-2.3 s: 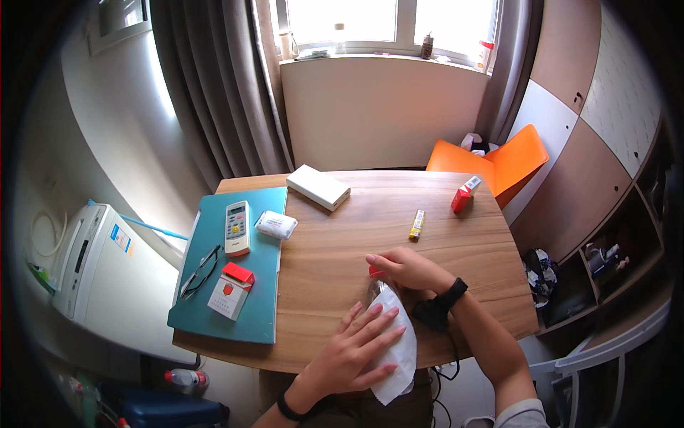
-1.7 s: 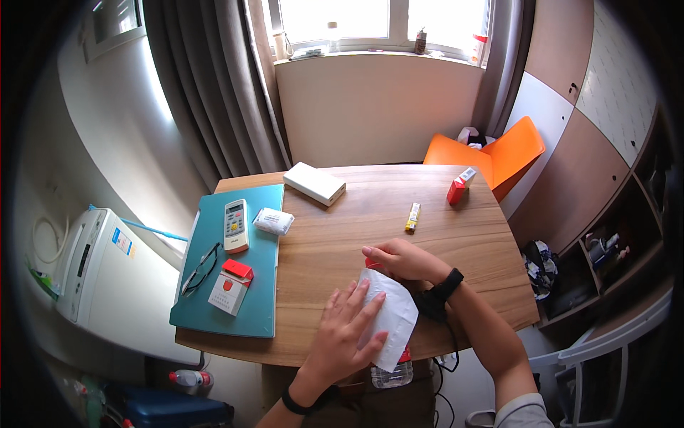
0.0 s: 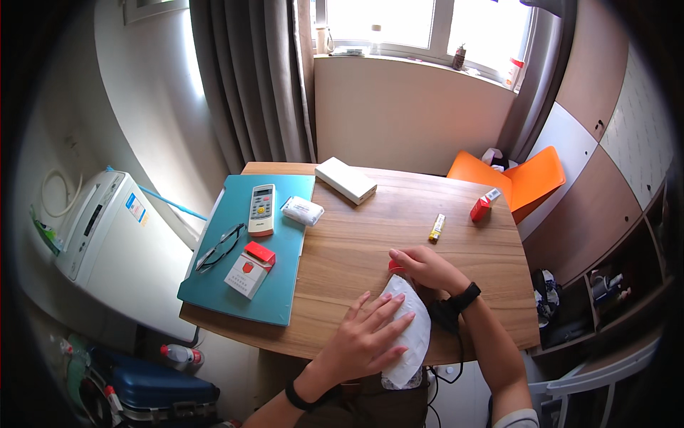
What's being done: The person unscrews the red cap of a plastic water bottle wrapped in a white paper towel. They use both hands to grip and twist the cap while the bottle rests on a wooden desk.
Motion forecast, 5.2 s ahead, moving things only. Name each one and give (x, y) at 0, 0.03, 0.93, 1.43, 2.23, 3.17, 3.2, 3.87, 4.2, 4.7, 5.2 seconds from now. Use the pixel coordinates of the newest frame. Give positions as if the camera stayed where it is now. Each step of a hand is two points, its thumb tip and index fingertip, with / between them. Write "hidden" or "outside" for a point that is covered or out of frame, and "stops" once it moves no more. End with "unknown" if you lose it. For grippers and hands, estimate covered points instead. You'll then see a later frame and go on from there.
white paper towel: (409, 332) (410, 331) (408, 340) (408, 340) (407, 323) (410, 332) (409, 327) (408, 333) (407, 314) (408, 320) (412, 346)
left hand: (406, 347)/(411, 314) (405, 347)/(410, 314) (405, 361)/(419, 331) (405, 360)/(418, 331) (399, 336)/(409, 310) (401, 354)/(414, 332) (399, 344)/(410, 322) (400, 350)/(415, 327) (394, 333)/(403, 307) (396, 337)/(406, 312) (396, 364)/(413, 344)

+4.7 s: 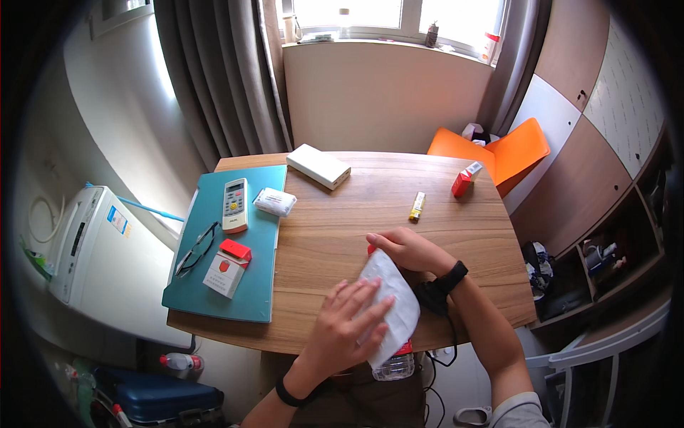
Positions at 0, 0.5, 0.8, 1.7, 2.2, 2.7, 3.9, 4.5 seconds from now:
white paper towel: (393, 306) (399, 333) (399, 316) (393, 307) (392, 306) (399, 317) (399, 325) (395, 323)
left hand: (382, 325)/(390, 298) (385, 353)/(400, 331) (385, 335)/(398, 312) (384, 322)/(382, 292) (386, 324)/(387, 293) (396, 353)/(406, 319) (392, 363)/(409, 334) (395, 357)/(406, 324)

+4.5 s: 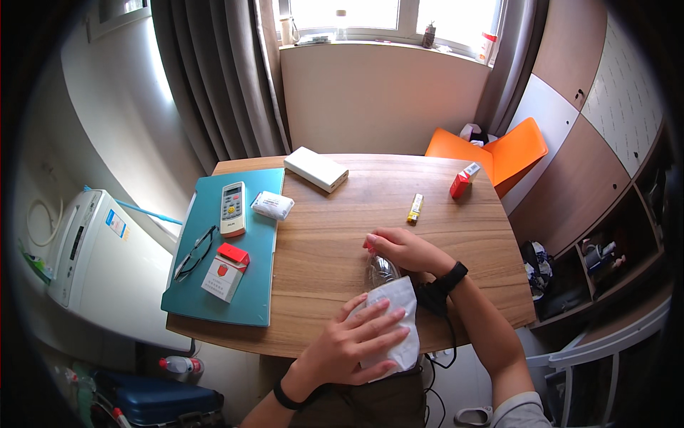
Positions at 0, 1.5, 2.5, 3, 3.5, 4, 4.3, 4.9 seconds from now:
left hand: (395, 360)/(406, 326) (391, 354)/(401, 327) (380, 345)/(389, 320) (377, 341)/(387, 309) (378, 343)/(387, 309) (380, 343)/(389, 309) (384, 339)/(386, 308) (383, 336)/(383, 302)

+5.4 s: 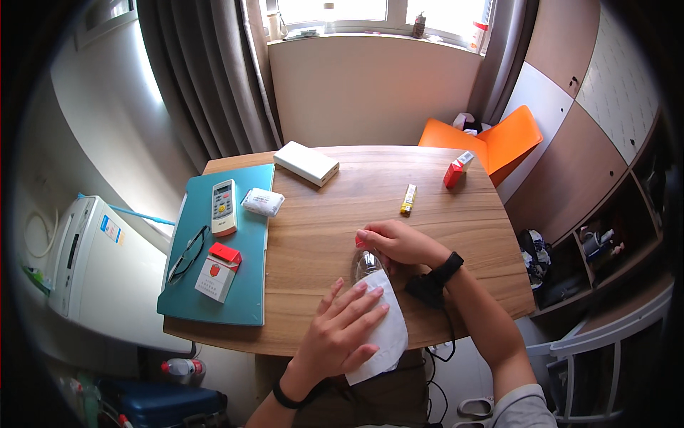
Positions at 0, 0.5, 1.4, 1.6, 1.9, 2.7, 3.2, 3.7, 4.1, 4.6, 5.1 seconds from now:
white paper towel: (384, 326) (378, 316) (368, 313) stops
clear plastic water bottle with red cap: (372, 302) (379, 304) (373, 309) (373, 309) (388, 303) (385, 305) (402, 298) (401, 300) (381, 306) (378, 305) (373, 308)
left hand: (383, 350)/(387, 309) (367, 323)/(368, 290) unknown
right hand: (360, 232)/(362, 251) (366, 232)/(368, 249) (358, 230)/(360, 248) (357, 231)/(361, 251) (362, 228)/(366, 245) (365, 228)/(371, 245) (363, 225)/(361, 237) (377, 221)/(377, 232) (365, 230)/(367, 246) (361, 229)/(364, 247) (360, 231)/(362, 250)

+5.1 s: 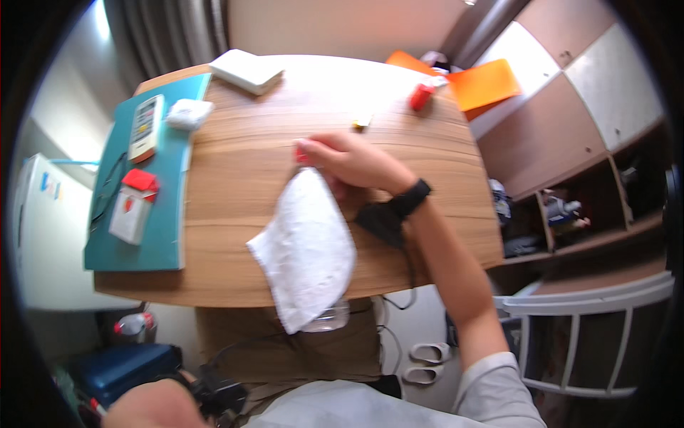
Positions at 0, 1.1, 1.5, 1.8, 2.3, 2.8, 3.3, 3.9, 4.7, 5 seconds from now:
white paper towel: (306, 250) (306, 250) (306, 250) (306, 250) (312, 245) (319, 265) (318, 248) (323, 261) (319, 234) (326, 260)

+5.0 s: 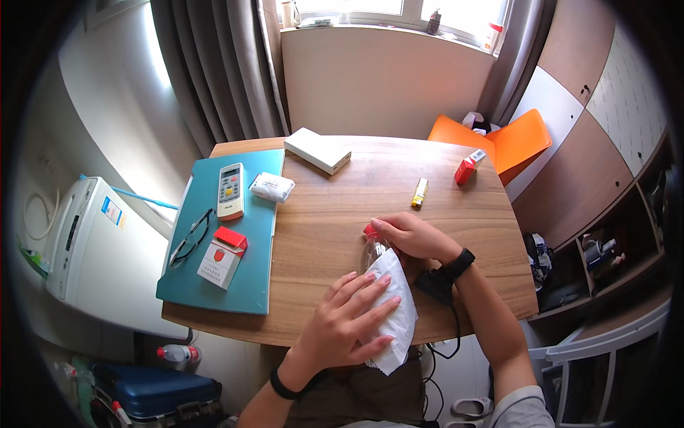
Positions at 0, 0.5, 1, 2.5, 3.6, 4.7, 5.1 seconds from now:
white paper towel: (391, 311) (391, 311) (391, 314) (391, 316) (388, 300) stops

